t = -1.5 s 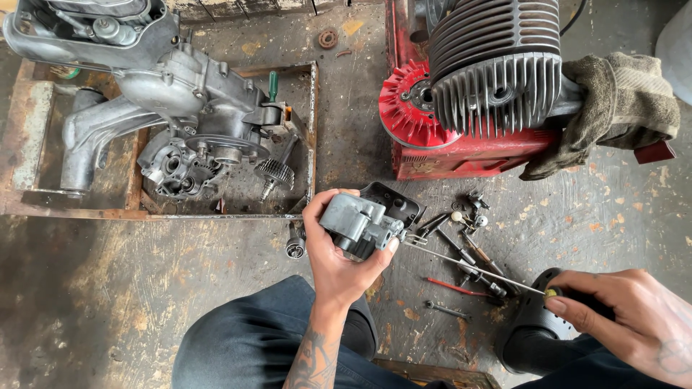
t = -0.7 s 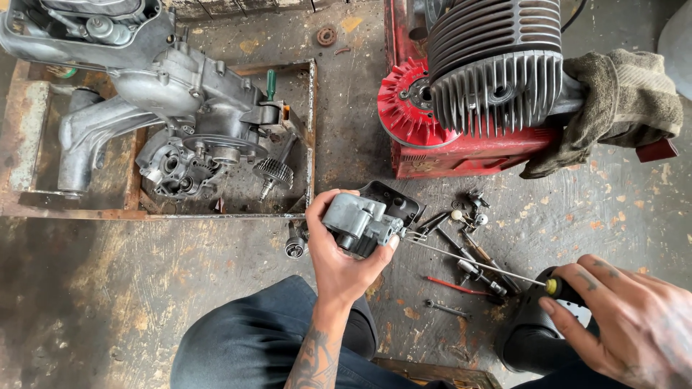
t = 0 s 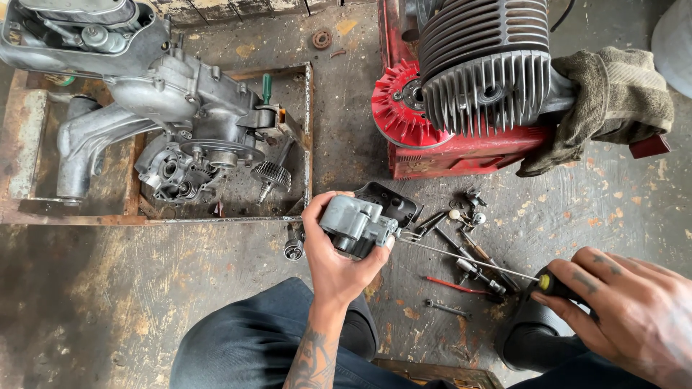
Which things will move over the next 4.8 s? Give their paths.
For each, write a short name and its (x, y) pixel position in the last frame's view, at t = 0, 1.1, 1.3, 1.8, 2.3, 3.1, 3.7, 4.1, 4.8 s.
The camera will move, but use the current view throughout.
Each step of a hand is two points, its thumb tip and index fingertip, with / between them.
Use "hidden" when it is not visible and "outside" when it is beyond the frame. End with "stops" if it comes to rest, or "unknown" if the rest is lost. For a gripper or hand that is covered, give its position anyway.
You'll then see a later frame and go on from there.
right hand: (547, 296)/(555, 274) (550, 298)/(556, 276) (541, 302)/(559, 265) (547, 299)/(565, 258) (555, 299)/(559, 272) (557, 308)/(558, 273) (558, 306)/(558, 284) stops

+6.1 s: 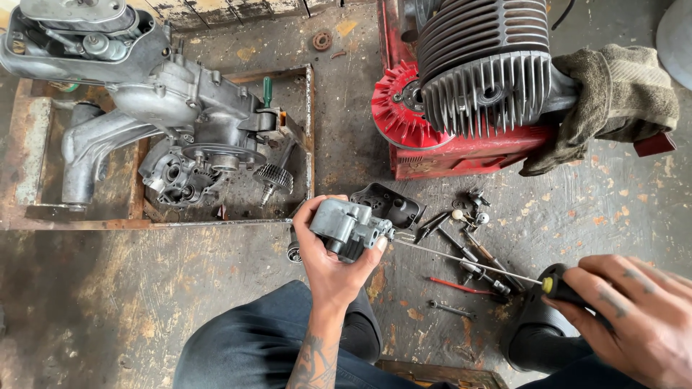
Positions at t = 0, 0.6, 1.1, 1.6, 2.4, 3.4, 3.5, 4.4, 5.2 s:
grey metal carburetor: (349, 227) (349, 228) (353, 229) (354, 229) (355, 219) (475, 192) (475, 194) (523, 169) (490, 177)
long screwdriver with black and yellow handle: (517, 276) (517, 272) (517, 275) (522, 272) (542, 201) (594, 77) (621, 71) outside (633, 121)
left hand: (378, 246)/(328, 202) (379, 245)/(327, 201) (381, 251)/(332, 204) (381, 249)/(332, 203) (363, 232)/(358, 202) (455, 214)/(464, 168) (470, 214)/(491, 181) (492, 171)/(516, 161) (520, 210)/(445, 153)
right hand: (557, 296)/(566, 275) (565, 299)/(566, 270) (556, 307)/(558, 275) (564, 289)/(566, 268) (544, 260)/(546, 268) (517, 191)/(546, 178) (523, 191)/(560, 175) (557, 197)/(622, 172) (515, 214)/(557, 195)

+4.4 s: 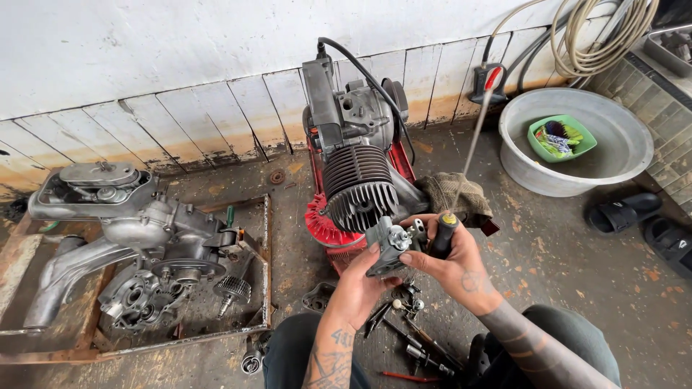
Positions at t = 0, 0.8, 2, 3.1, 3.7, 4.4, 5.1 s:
grey metal carburetor: (389, 245) (371, 252) (315, 269) (354, 269) (313, 254) (296, 263) (296, 264)
long screwdriver with black and yellow handle: (458, 188) (439, 213) (431, 276) (406, 255) (393, 230) (416, 327) (420, 329)
left hand: (374, 248)/(392, 242) (387, 272)/(346, 239) (341, 294)/(287, 249) (381, 288)/(325, 253) (341, 277)/(285, 239) (322, 289)/(265, 248) (319, 291)/(264, 249)
right hand: (406, 261)/(433, 242) (391, 276)/(410, 260) (445, 322)/(437, 320) (390, 296)/(387, 278) (402, 260)/(376, 249) (452, 352)/(418, 328) (458, 352)/(423, 332)

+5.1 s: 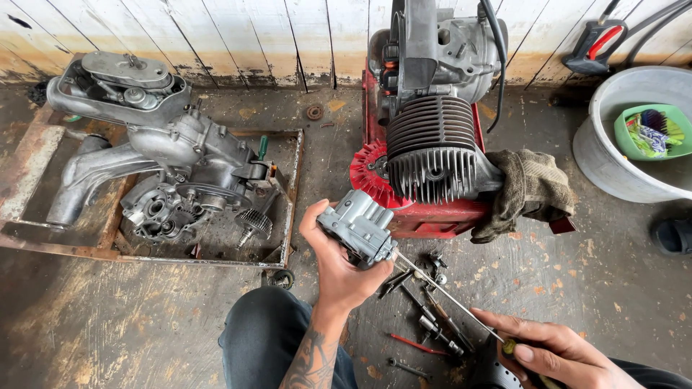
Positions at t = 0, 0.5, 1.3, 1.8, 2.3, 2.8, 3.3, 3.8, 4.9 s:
grey metal carburetor: (358, 227) (354, 228) (355, 229) (357, 231) (365, 234) (369, 235) (373, 236) (362, 231) (363, 231)
long screwdriver with black and yellow handle: (476, 319) (473, 293) (487, 302) (497, 301) (506, 301) (508, 310) (510, 309) (504, 307) (499, 309)
left hand: (380, 262)/(324, 204) (376, 262)/(326, 207) (377, 262)/(326, 208) (379, 264)/(329, 210) (387, 266)/(340, 212) (390, 267)/(343, 212) (396, 271)/(349, 214) (388, 263)/(332, 208) (386, 265)/(333, 208)
right hand: (519, 353)/(477, 322) (514, 338)/(492, 303) (532, 339)/(515, 307) (534, 335)/(528, 292) (532, 334)/(538, 304) (543, 338)/(541, 312) (527, 341)/(557, 319) (530, 341)/(540, 314) (522, 340)/(532, 325)

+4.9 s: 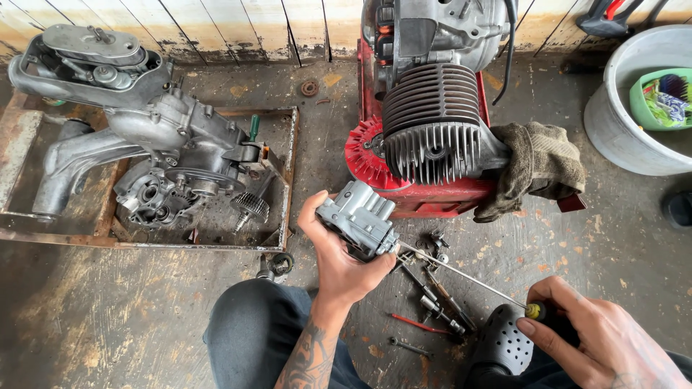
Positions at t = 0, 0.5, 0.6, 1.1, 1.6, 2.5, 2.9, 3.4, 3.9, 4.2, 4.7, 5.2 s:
grey metal carburetor: (358, 218) (360, 218) (361, 219) (354, 218) (353, 218) (349, 219) (348, 218) (348, 219) (348, 220) (347, 219) (359, 222) (398, 235)
long screwdriver with black and yellow handle: (503, 295) (498, 279) (501, 279) (504, 290) (501, 292) (501, 288) (498, 287) (497, 289) (502, 289) (501, 290) (510, 270) (465, 221)
left hand: (384, 254)/(325, 195) (384, 254)/(327, 195) (387, 256)/(330, 196) (381, 253)/(321, 195) (381, 251)/(321, 195) (377, 250)/(315, 197) (376, 251)/(314, 197) (377, 252)/(315, 198) (377, 253)/(315, 199) (376, 252)/(315, 198) (388, 254)/(323, 199) (432, 266)/(366, 215)
right hand: (526, 327)/(537, 310) (532, 322)/(532, 297) (533, 320)/(535, 299) (542, 326)/(538, 312) (541, 326)/(532, 316) (530, 329)/(542, 304) (537, 325)/(538, 298) (541, 322)/(536, 303) (533, 329)/(548, 289) (537, 326)/(541, 303) (546, 306)/(535, 305) (444, 273)/(440, 254)

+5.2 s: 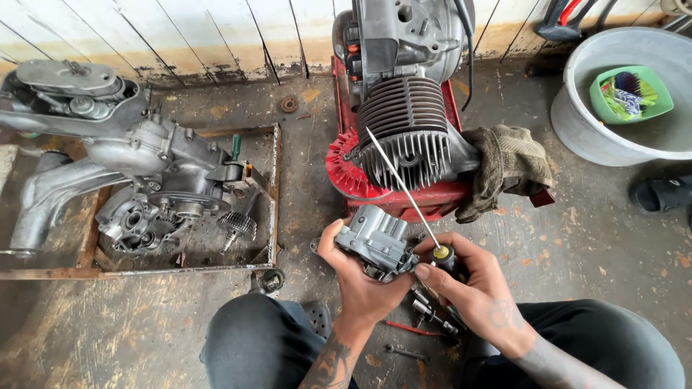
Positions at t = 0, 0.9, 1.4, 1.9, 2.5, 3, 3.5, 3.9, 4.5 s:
grey metal carburetor: (375, 241) (387, 247) (376, 239) (343, 240) (278, 277) (307, 260) (326, 269) (310, 296) (310, 306)
long screwdriver with black and yellow handle: (423, 219) (403, 235) (382, 233) (391, 239) (430, 259) (420, 277) (384, 314) hidden hidden
left hand: (410, 267)/(343, 224) (417, 273)/(357, 225) (407, 260)/(347, 226) (386, 253)/(317, 228) (297, 294)/(252, 271) (317, 277)/(287, 244) (353, 296)/(295, 254) (355, 311)/(269, 294) (344, 336)/(267, 302)
right hand: (421, 273)/(416, 255) (432, 277)/(421, 259) (420, 269)/(413, 238) (434, 267)/(423, 244) (440, 272)/(438, 262) (418, 283)/(423, 278) (385, 267)/(382, 252) (327, 354)/(339, 290) (340, 351)/(345, 309)

